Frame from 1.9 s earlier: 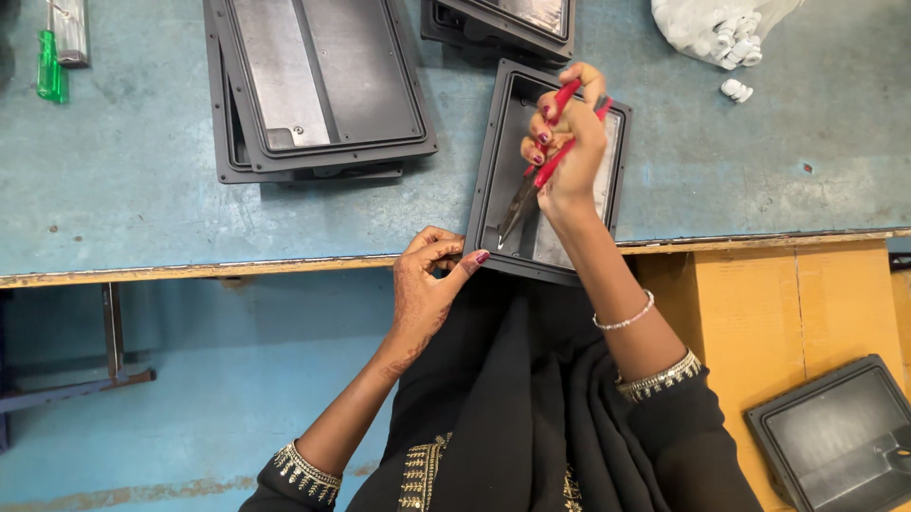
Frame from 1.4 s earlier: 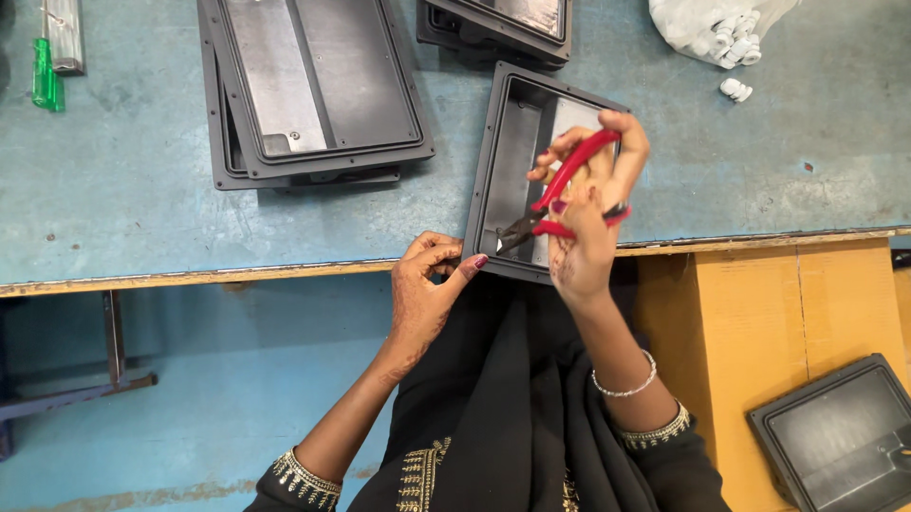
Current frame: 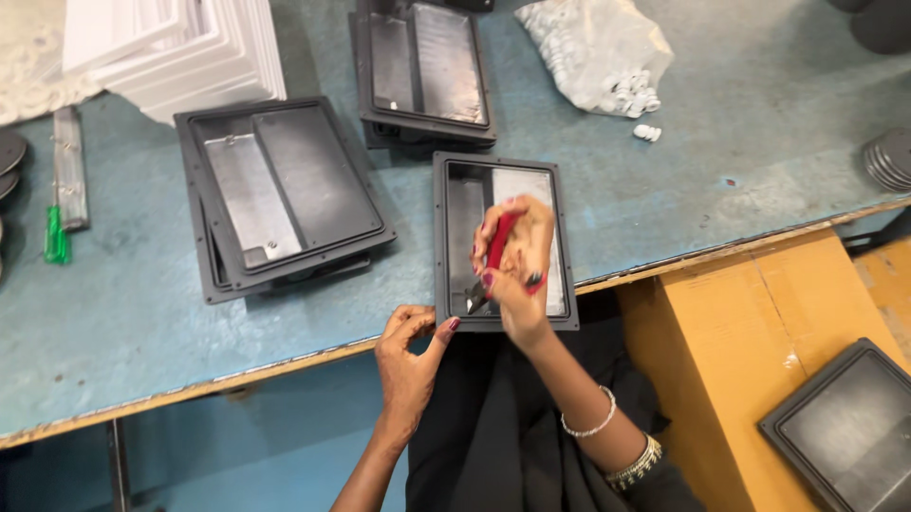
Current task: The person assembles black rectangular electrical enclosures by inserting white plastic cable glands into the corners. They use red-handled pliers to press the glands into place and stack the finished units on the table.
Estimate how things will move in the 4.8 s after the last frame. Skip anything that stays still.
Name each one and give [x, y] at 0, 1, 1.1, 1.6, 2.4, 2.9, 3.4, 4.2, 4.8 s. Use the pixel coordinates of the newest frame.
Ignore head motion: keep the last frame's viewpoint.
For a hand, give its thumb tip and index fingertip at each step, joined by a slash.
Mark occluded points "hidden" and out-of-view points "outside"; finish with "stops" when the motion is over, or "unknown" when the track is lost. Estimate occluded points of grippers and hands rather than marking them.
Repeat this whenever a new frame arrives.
red-handled pliers: [494, 270] [503, 272] [502, 275] [502, 269] [498, 272] [497, 274] [495, 245] [502, 283] [505, 273]
left hand: [456, 322]/[439, 319] [455, 342]/[439, 325] [456, 343]/[441, 325] [459, 337]/[442, 331] [458, 340]/[445, 328] [459, 339]/[442, 327] [457, 339]/[441, 328] [469, 284]/[462, 260] [502, 270]/[502, 260]
right hand: [484, 274]/[509, 206] [499, 269]/[520, 208] [500, 269]/[522, 207] [500, 263]/[519, 207] [501, 266]/[526, 198] [491, 272]/[526, 221] [498, 216]/[507, 170] [495, 302]/[534, 210] [507, 297]/[545, 195]

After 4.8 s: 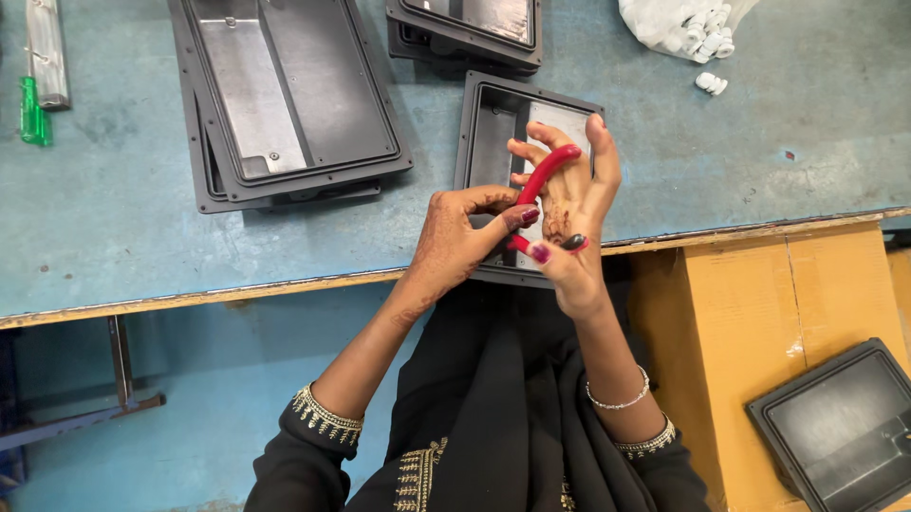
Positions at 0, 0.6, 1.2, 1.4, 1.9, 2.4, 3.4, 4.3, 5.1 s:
red-handled pliers: [530, 216] [520, 219] [515, 232] [519, 230] [527, 238] [521, 220] [521, 224] [582, 250] [540, 241]
left hand: [526, 212]/[527, 200] [476, 223]/[457, 196] [467, 261]/[445, 256] [467, 272]/[450, 260] [469, 273]/[445, 269] [472, 274]/[455, 275] [469, 277]/[454, 266] [440, 264]/[456, 248] [428, 271]/[429, 259]
right hand: [531, 246]/[595, 128] [542, 197]/[553, 125] [554, 213]/[563, 138] [558, 213]/[564, 139] [552, 231]/[568, 153] [542, 195]/[546, 139] [540, 226]/[550, 139] [553, 243]/[550, 232] [528, 239]/[538, 229]

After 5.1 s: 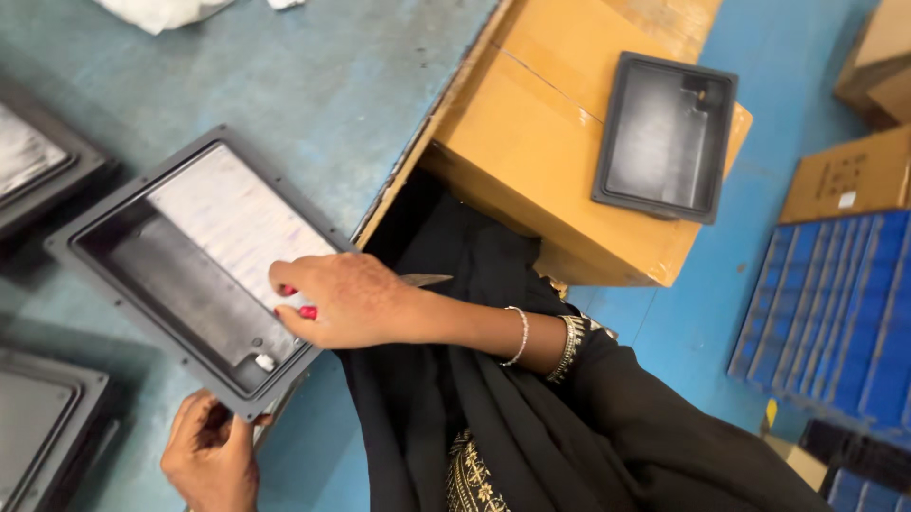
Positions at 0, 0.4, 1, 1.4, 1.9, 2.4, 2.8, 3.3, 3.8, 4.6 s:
red-handled pliers: [298, 302] [318, 296] [304, 288] [308, 294] [285, 465] [215, 347] [179, 351] [197, 340] [196, 377] [165, 350]
left hand: [247, 398]/[236, 387] [198, 416]/[191, 400] [236, 430]/[232, 415] [277, 413]/[277, 399] [272, 365]/[260, 348] [210, 319]/[202, 298] [187, 312]/[207, 286] [210, 315]/[227, 299] [167, 340]/[87, 320] [207, 341]/[137, 314]
right hand: [281, 315]/[286, 291] [291, 315]/[292, 302] [264, 318]/[259, 325] [272, 337]/[260, 340] outside/[218, 509] [216, 485]/[137, 300] [135, 455]/[90, 197] [182, 381]/[135, 201] [186, 359]/[138, 253] [107, 279]/[97, 246]

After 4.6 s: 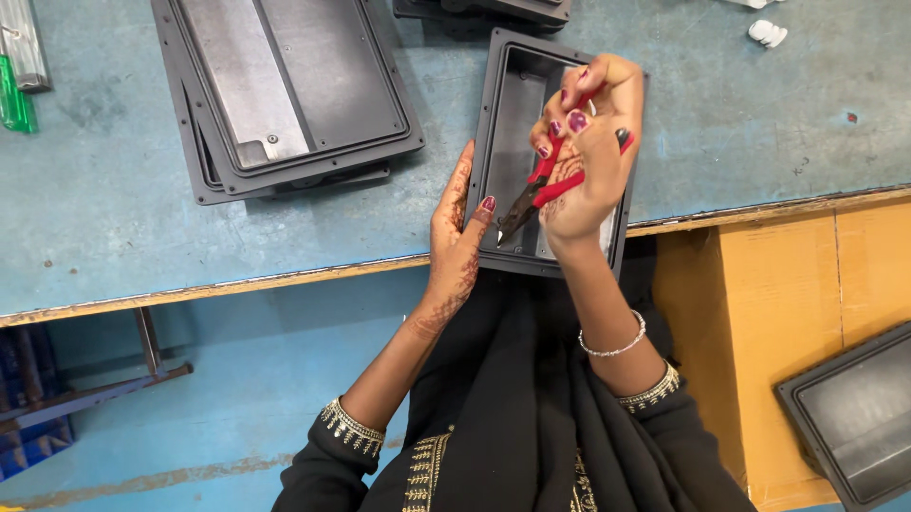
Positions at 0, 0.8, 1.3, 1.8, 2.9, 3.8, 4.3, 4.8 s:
red-handled pliers: [541, 188] [545, 226] [547, 203] [587, 189] [728, 106] [725, 115] stops
black rectangular enclosure: [555, 154] [554, 154] [561, 155] [561, 156] [570, 153] [566, 158] [579, 178] [548, 190]
left hand: [493, 202]/[469, 147] [494, 201]/[468, 147] [495, 202]/[471, 147] [461, 213]/[463, 186] [463, 226]/[470, 214] [463, 234]/[465, 226] [459, 204]/[463, 176] [484, 224]/[470, 165]
right hand: [586, 118]/[584, 93] [565, 227]/[585, 178] [576, 174]/[589, 150] [658, 129]/[634, 138] [768, 109]/[785, 110] [517, 237]/[514, 231] [647, 198]/[685, 161] [601, 233]/[591, 211]

